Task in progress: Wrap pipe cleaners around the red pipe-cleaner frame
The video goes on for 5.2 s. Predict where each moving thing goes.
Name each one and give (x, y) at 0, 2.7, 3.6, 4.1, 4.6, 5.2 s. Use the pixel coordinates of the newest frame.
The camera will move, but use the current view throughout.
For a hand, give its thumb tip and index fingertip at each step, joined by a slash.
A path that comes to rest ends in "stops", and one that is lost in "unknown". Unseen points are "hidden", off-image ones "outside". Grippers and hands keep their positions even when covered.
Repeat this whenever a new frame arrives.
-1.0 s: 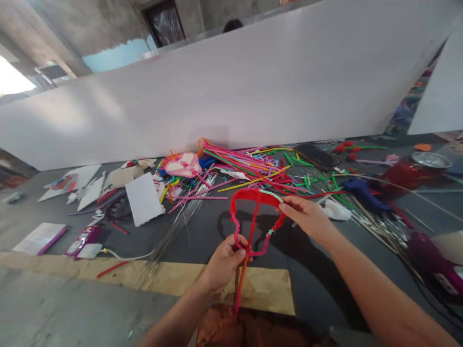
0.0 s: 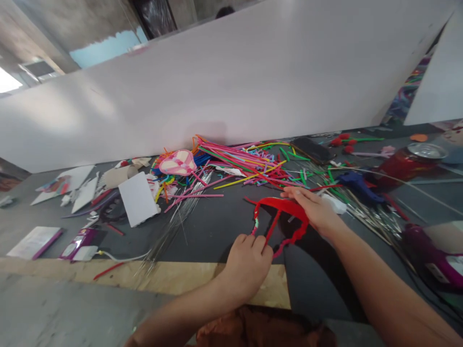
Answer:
red pipe-cleaner frame: (274, 224) (250, 225) (245, 225) (238, 231) (238, 236) (238, 231)
left hand: (266, 254)/(272, 264) (224, 251)/(229, 243) (229, 196)/(232, 201) (230, 198)/(233, 205) (234, 200)/(233, 207) (231, 199)/(230, 201)
right hand: (292, 189)/(285, 190) (274, 209)/(268, 204) (252, 192)/(250, 193) (241, 197)/(239, 200) (239, 202)/(236, 205) (248, 184)/(244, 187)

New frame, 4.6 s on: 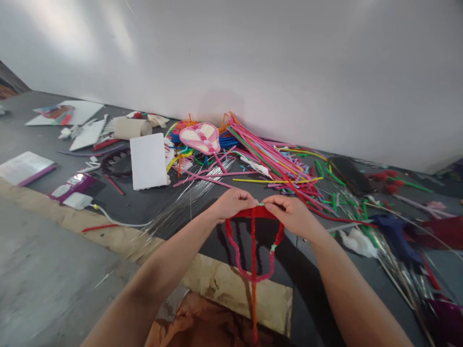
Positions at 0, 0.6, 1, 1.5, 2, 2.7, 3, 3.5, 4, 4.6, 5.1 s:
red pipe-cleaner frame: (254, 241) (255, 236) (230, 214) (225, 225) (267, 225) (269, 232) (269, 232) (269, 243) (270, 238) (265, 242) (271, 239)
left hand: (262, 202)/(254, 208) (259, 199)/(253, 200) (236, 180)/(237, 183) (240, 184)/(244, 185) (237, 172)/(258, 191) (247, 206)/(249, 202) (247, 207)/(249, 202) (244, 217)/(247, 210) (247, 204)/(246, 194) (260, 203)/(261, 208) (258, 221)/(263, 218)
right hand: (266, 205)/(258, 206) (284, 190)/(273, 190) (265, 203)/(258, 199) (253, 213)/(253, 215) (296, 218)/(292, 219) (296, 219)/(288, 219) (296, 219)/(288, 218) (302, 222)/(295, 221) (309, 231)/(298, 231) (256, 224)/(249, 206) (254, 227)/(250, 232)

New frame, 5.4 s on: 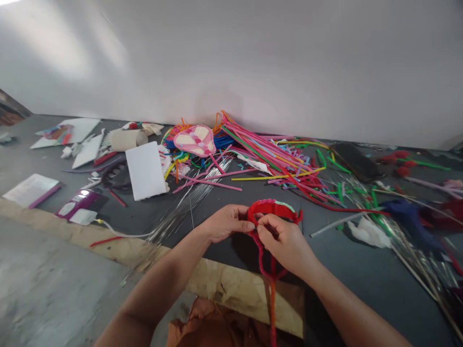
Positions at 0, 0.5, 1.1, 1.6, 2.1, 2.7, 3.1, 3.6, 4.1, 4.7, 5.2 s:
red pipe-cleaner frame: (272, 241) (272, 241) (277, 238) (267, 237) (265, 243) (251, 260) (247, 262) (243, 263) (246, 264) (250, 268) (250, 270)
left hand: (258, 229)/(263, 220) (254, 212)/(253, 220) (256, 210)/(253, 219) (251, 217)/(253, 206) (250, 216)/(254, 208) (267, 221)/(270, 223) (267, 229)/(272, 229) (261, 231)/(262, 239) (265, 237)/(271, 239) (273, 243)/(275, 242) (273, 244)/(273, 237)
right hand: (258, 227)/(258, 233) (261, 232)/(258, 235) (303, 211)/(294, 203) (327, 211)/(321, 204) (299, 221)/(290, 218) (280, 237)/(273, 238) (274, 242)/(267, 246) (273, 239)/(268, 241) (271, 243)/(264, 243) (275, 244)/(269, 250) (281, 240)/(276, 240)

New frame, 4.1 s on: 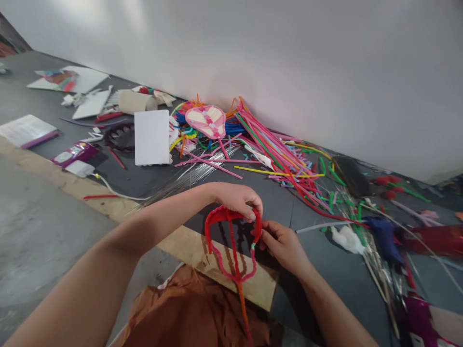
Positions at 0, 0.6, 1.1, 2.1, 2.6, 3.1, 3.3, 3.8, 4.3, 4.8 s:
red pipe-cleaner frame: (233, 242) (235, 246) stops
left hand: (256, 221)/(261, 224) (263, 227)/(264, 228) (263, 228)/(263, 223) (258, 225)/(263, 223) (272, 215)/(264, 225) (267, 216)/(269, 226) (265, 216)/(267, 225) (266, 223)/(261, 228) (264, 223)/(261, 229) (258, 227)/(262, 228)
right hand: (259, 229)/(252, 228) (263, 231)/(255, 235) (269, 227)/(265, 226) (288, 221)/(278, 222) (294, 216)/(283, 218) (282, 227)/(271, 224) (263, 238)/(254, 233) (251, 244)/(246, 238) (248, 246)/(246, 240) (265, 239)/(259, 229)

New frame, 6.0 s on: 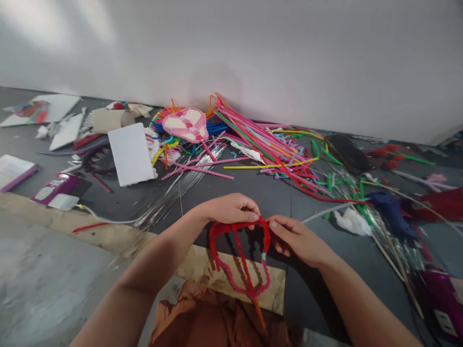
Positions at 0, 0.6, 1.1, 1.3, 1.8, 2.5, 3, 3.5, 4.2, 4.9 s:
red pipe-cleaner frame: (241, 254) (243, 252) (256, 251) (268, 237) (268, 232) (276, 222) (257, 224) (247, 221) (253, 225) (260, 223)
left hand: (259, 219)/(258, 224) (260, 224)/(258, 225) (268, 228)/(262, 226) (268, 210)/(266, 206) (260, 201)/(254, 206) (264, 188)/(260, 175) (248, 195)/(254, 186) (243, 207)/(249, 191) (243, 199)/(241, 192) (238, 199)/(237, 200)
right hand: (268, 223)/(260, 229) (268, 225)/(268, 231) (274, 221)/(274, 226) (288, 206)/(289, 216) (288, 206)/(286, 210) (321, 206)/(308, 193) (300, 197)/(294, 184) (262, 206)/(264, 184) (274, 205)/(271, 194) (281, 199)/(279, 190)

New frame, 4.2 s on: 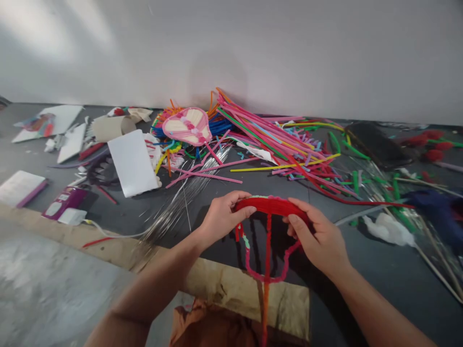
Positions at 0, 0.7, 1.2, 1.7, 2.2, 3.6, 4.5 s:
red pipe-cleaner frame: (268, 238) (276, 236) (280, 240) (277, 245) (282, 243) (285, 250) (286, 250)
left hand: (255, 208)/(252, 198) (250, 209)/(248, 208) (257, 209)/(253, 219) (259, 216)/(258, 220) (261, 216)/(262, 218) (261, 223)/(257, 225) (258, 223)/(256, 225)
right hand: (292, 215)/(287, 200) (300, 208)/(296, 195) (290, 219)/(292, 199) (268, 235)/(257, 227) (272, 233)/(261, 225) (279, 220)/(273, 205) (281, 219)/(275, 206)

